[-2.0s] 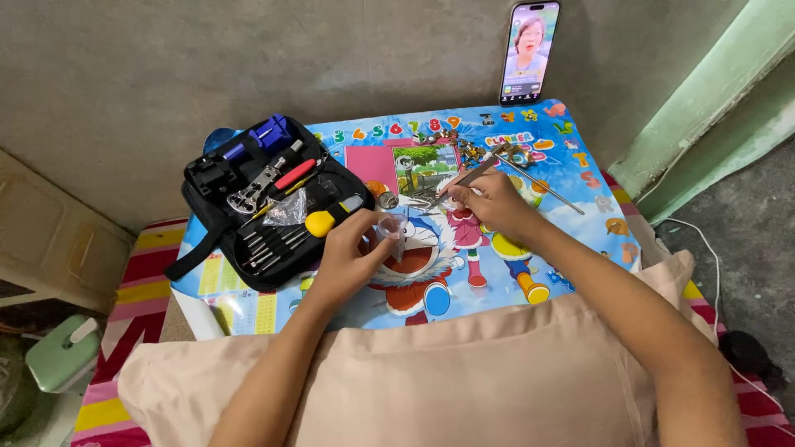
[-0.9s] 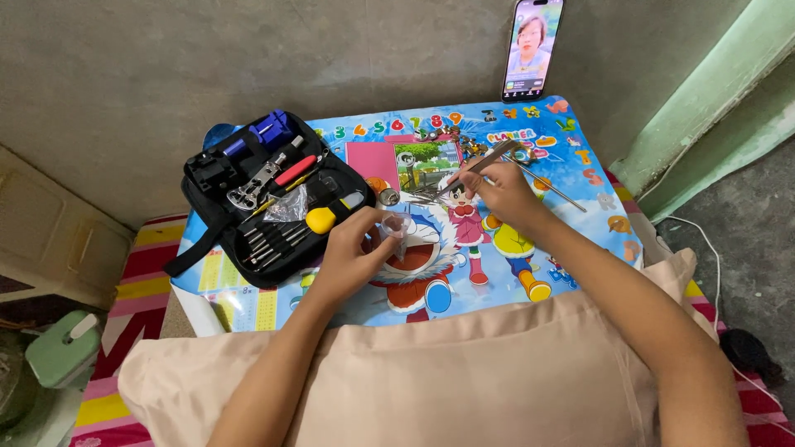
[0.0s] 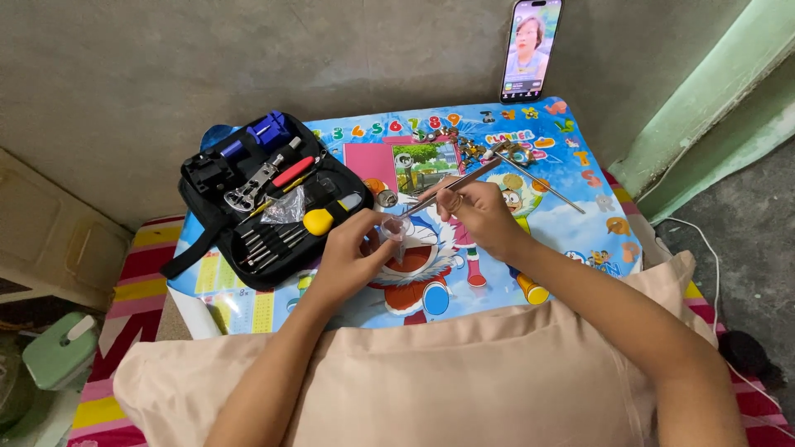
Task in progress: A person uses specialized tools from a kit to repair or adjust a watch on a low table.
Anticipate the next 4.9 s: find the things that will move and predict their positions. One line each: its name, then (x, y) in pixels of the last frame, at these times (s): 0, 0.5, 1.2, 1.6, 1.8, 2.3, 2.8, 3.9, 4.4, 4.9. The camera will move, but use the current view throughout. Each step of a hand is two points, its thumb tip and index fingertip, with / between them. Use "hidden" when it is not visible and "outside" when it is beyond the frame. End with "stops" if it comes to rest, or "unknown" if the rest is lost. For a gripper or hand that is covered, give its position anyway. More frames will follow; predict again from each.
metal tweezers: (455, 185) (471, 206) (466, 233) (482, 184) (485, 179) (471, 174) (449, 199) (432, 202) (423, 206) (420, 207)
small clear plastic bag: (391, 232) (391, 233) (393, 233) (398, 235) (397, 237) (392, 231) (371, 213) (363, 207) stops
left hand: (398, 236)/(398, 223) (395, 235)/(397, 221) (397, 236)/(398, 220) (399, 240)/(402, 225) (400, 244)/(403, 230) (396, 235)/(398, 223) (380, 222)/(376, 208) (375, 210)/(374, 197) stops
right hand: (439, 190)/(426, 208) (455, 220)/(459, 232) (453, 251)/(454, 259) (459, 207)/(472, 226) (463, 189)/(459, 208) (452, 174)/(452, 200) (434, 205)/(426, 206) (412, 201)/(425, 219) (403, 203)/(414, 214) (399, 205)/(417, 219)

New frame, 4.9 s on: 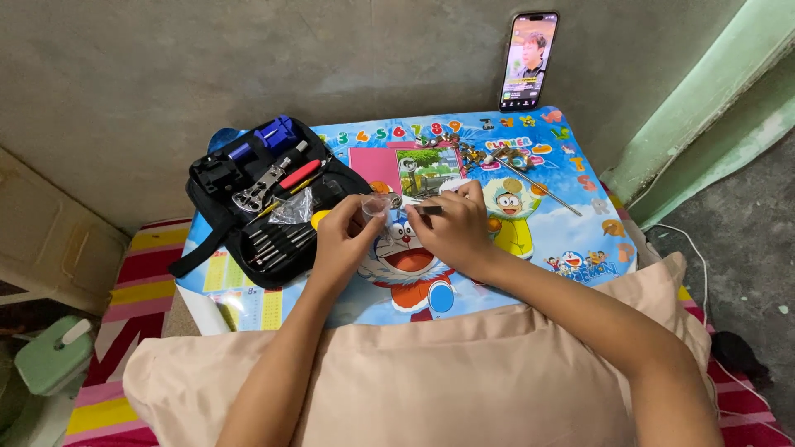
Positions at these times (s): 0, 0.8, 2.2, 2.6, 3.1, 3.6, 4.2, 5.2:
metal tweezers: (426, 209) (435, 202) (408, 306) (403, 300) (467, 209) (507, 155) (590, 80) (485, 220)
small clear plastic bag: (374, 207) (375, 209) (376, 213) (378, 213) (384, 221) (386, 223) (388, 224) (392, 229)
left hand: (384, 213)/(381, 198) (386, 214)/(381, 199) (384, 217)/(381, 203) (386, 219)/(381, 205) (392, 225)/(388, 210) (393, 228)/(391, 215) (394, 227)/(396, 222) (396, 232)/(398, 225)
right hand: (407, 206)/(423, 220) (416, 198)/(426, 214) (386, 314)/(412, 311) (382, 307)/(408, 311) (444, 209)/(445, 243) (494, 143)/(498, 126) (585, 73)/(584, 71) (564, 118)/(534, 73)

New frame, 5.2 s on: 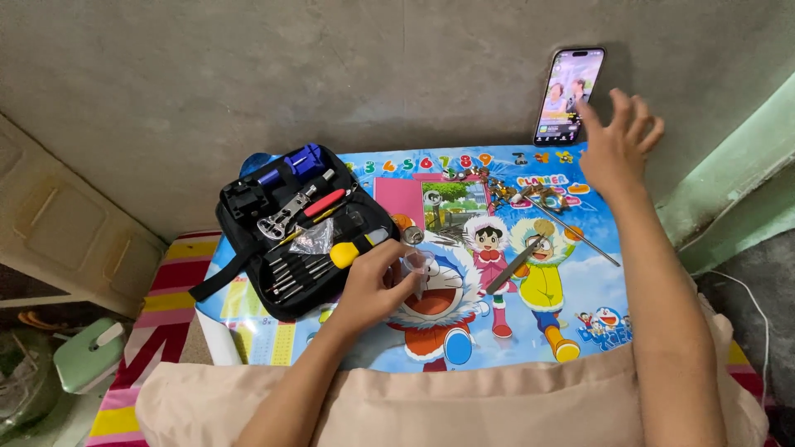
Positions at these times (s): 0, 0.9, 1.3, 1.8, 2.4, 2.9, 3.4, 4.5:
metal tweezers: (514, 264) (514, 264) (514, 264) (514, 264) (499, 278) (491, 255) (475, 252) (464, 245)
small clear plastic bag: (414, 267) (415, 266) (414, 266) (413, 265) (409, 268) (408, 259) (409, 258) (395, 245)
left hand: (418, 270)/(421, 263) (417, 273)/(423, 265) (418, 272)/(421, 265) (416, 273)/(420, 263) (417, 271)/(418, 263) (416, 264)/(414, 254) (418, 264)/(417, 253) (401, 252)/(396, 245)
right hand: (608, 153)/(577, 106) (601, 141)/(573, 110) (599, 147)/(567, 122) (603, 136)/(573, 110) (524, 261)/(502, 264) (490, 252)/(490, 253) (467, 249)/(472, 247) (447, 244)/(440, 228)

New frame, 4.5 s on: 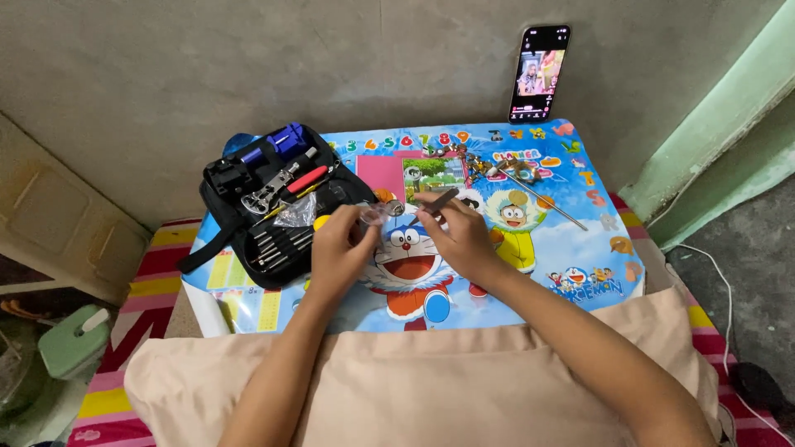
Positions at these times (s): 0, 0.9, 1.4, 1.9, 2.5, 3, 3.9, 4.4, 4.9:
metal tweezers: (434, 207) (396, 215) (443, 184) (446, 192) (422, 199) (426, 196) (451, 185) (451, 191) (482, 174)
right hand: (422, 214)/(415, 199) (383, 227)/(384, 219) (426, 190)/(427, 190) (425, 200)/(425, 193) (409, 210)/(415, 207) (415, 205)/(425, 210) (437, 183)/(430, 186) (431, 192)/(425, 199) (463, 178)/(460, 186)

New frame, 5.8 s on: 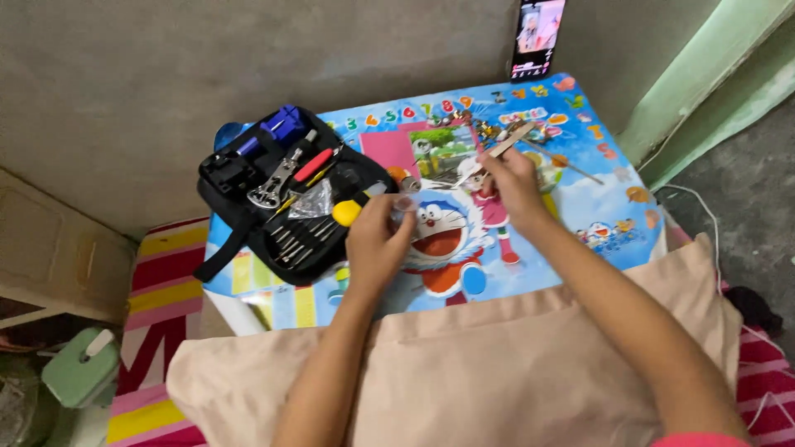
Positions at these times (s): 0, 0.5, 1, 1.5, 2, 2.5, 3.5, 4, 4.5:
metal tweezers: (494, 151) (510, 162) (500, 165) (505, 175) (503, 176) (505, 176) (607, 186) (699, 257) (652, 291)
small clear plastic bag: (402, 206) (397, 208) (403, 213) (387, 209) (383, 200) (393, 208) (404, 216) (399, 215) (396, 218)
left hand: (413, 210)/(407, 205) (402, 213)/(396, 206) (411, 215)/(405, 209) (390, 219)/(385, 217) (385, 213)/(382, 213) (396, 217)/(393, 216) (412, 220)/(406, 217) (404, 223)/(396, 231) (401, 224)/(396, 232)
right hand: (484, 160)/(485, 162) (498, 167)/(496, 168) (485, 179)/(482, 181) (493, 183)/(487, 189) (494, 181)/(486, 185) (489, 187)/(484, 190) (596, 189)/(585, 193) (666, 245)/(638, 244) (623, 283)/(603, 276)

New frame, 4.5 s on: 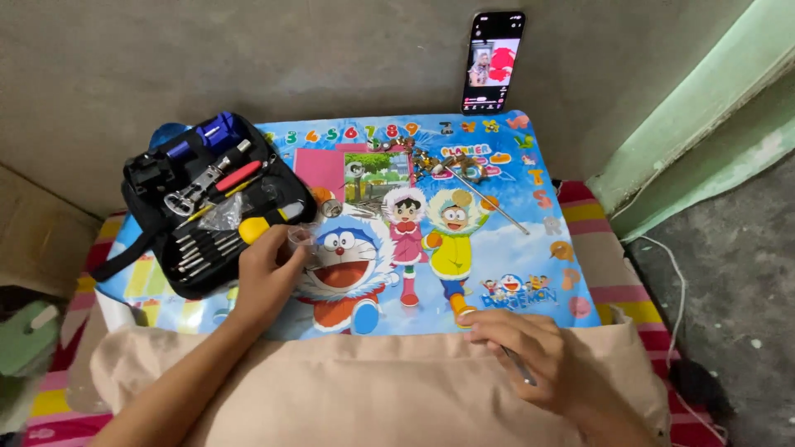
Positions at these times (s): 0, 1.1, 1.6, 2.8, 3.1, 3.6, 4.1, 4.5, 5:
metal tweezers: (514, 360) hidden (406, 283) (421, 155) (413, 164) (402, 170) (408, 173) stops
small clear plastic bag: (299, 238) (327, 212) (328, 200) (316, 212) (322, 214) (338, 244) (352, 254) (352, 252) (336, 229)
beige pillow: (385, 391) (333, 409) (352, 383) stops
left hand: (303, 246)/(299, 253) (328, 218)/(333, 216) (328, 202)/(331, 196) (318, 212)/(319, 203) (326, 217)/(328, 207) (342, 251)/(345, 232) (351, 267)/(348, 244) (350, 257)/(351, 243) (342, 234)/(339, 221)
right hand: (490, 345)/(470, 335) (396, 441)/(402, 407) (400, 262)/(390, 247) (412, 160)/(406, 166) (402, 163)/(394, 171) (388, 177)/(380, 180) (393, 181)/(395, 183) (396, 178)/(396, 181) (399, 172)/(398, 178)

